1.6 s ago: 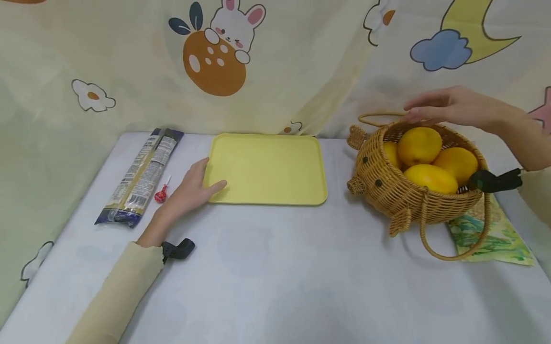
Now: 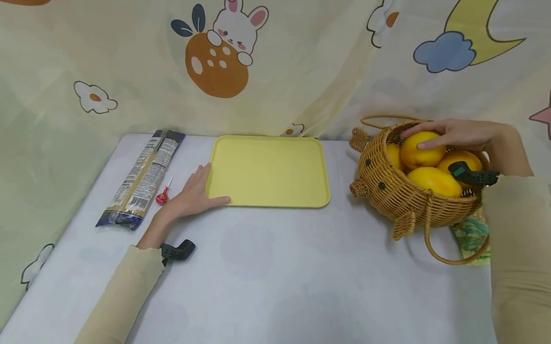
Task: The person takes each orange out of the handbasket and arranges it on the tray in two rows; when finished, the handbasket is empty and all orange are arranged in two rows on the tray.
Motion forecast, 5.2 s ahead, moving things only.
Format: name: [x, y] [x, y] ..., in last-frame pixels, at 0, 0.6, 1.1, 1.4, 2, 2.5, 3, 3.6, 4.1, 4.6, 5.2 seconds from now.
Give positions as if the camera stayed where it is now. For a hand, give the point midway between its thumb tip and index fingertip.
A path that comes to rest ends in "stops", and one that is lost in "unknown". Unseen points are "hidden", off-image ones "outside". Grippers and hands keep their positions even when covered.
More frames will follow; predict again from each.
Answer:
yellow orange: [422, 150] [422, 150] [422, 151] [424, 149] [399, 109] [325, 121] [287, 141] [252, 139] [235, 131] [227, 135] [221, 137]
right hand: [415, 142] [415, 142] [413, 143] [413, 142] [398, 96] [322, 107] [287, 127] [255, 130] [232, 120] [223, 125] [219, 127]

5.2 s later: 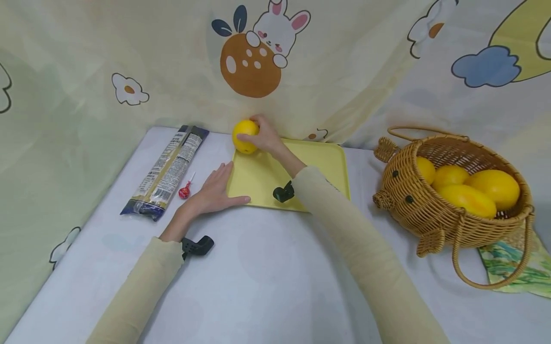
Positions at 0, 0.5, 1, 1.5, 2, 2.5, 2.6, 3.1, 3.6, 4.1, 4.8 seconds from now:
right hand: [245, 126] [268, 155] [327, 168] [348, 160] [385, 155] [452, 146] [453, 148] [463, 176] [447, 163] [437, 150] [428, 155]

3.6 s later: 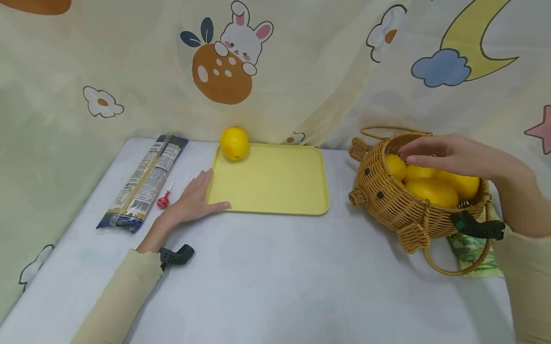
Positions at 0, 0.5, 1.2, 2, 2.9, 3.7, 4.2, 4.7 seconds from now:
right hand: [411, 158] [404, 147] [397, 153] [394, 157] [389, 161] [387, 161] [389, 158] [393, 155]

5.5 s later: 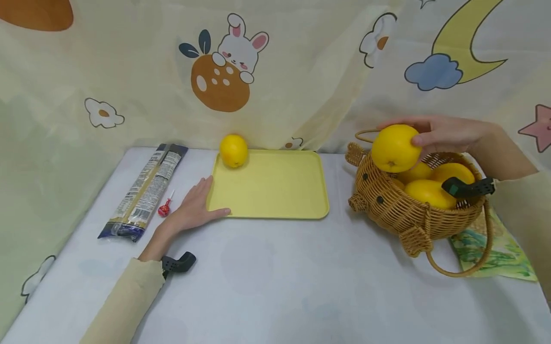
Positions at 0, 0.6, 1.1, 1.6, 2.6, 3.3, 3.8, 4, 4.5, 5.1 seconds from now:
yellow orange: [396, 148] [316, 160] [280, 149] [265, 141] [251, 154] stops
right hand: [395, 134] [322, 149] [282, 134] [265, 128] [249, 144] [262, 168] [331, 185] [343, 184] [392, 167] [445, 145]

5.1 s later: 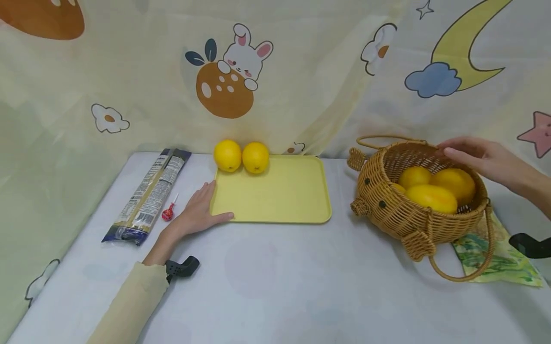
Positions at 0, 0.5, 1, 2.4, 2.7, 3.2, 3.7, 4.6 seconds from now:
yellow orange: [431, 199] [431, 199] [431, 199] [428, 194] [423, 174] [402, 147] [358, 164] [290, 134]
right hand: [445, 150] [429, 160] [412, 176] [418, 192] [418, 162] [408, 127] [360, 150] [289, 125]

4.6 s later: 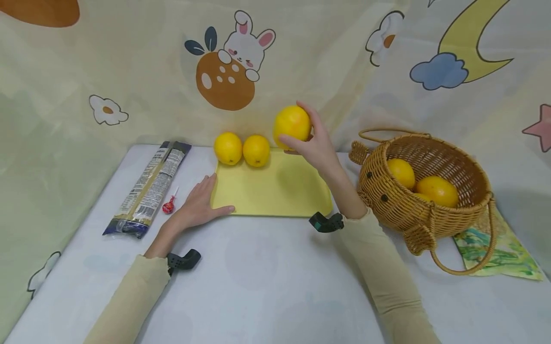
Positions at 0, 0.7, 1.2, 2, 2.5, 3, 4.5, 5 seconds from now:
yellow orange: [292, 127] [286, 140] [285, 147] stops
right hand: [291, 117] [285, 131] [283, 138] [285, 140] [290, 138] [292, 123] [407, 133] [407, 151]

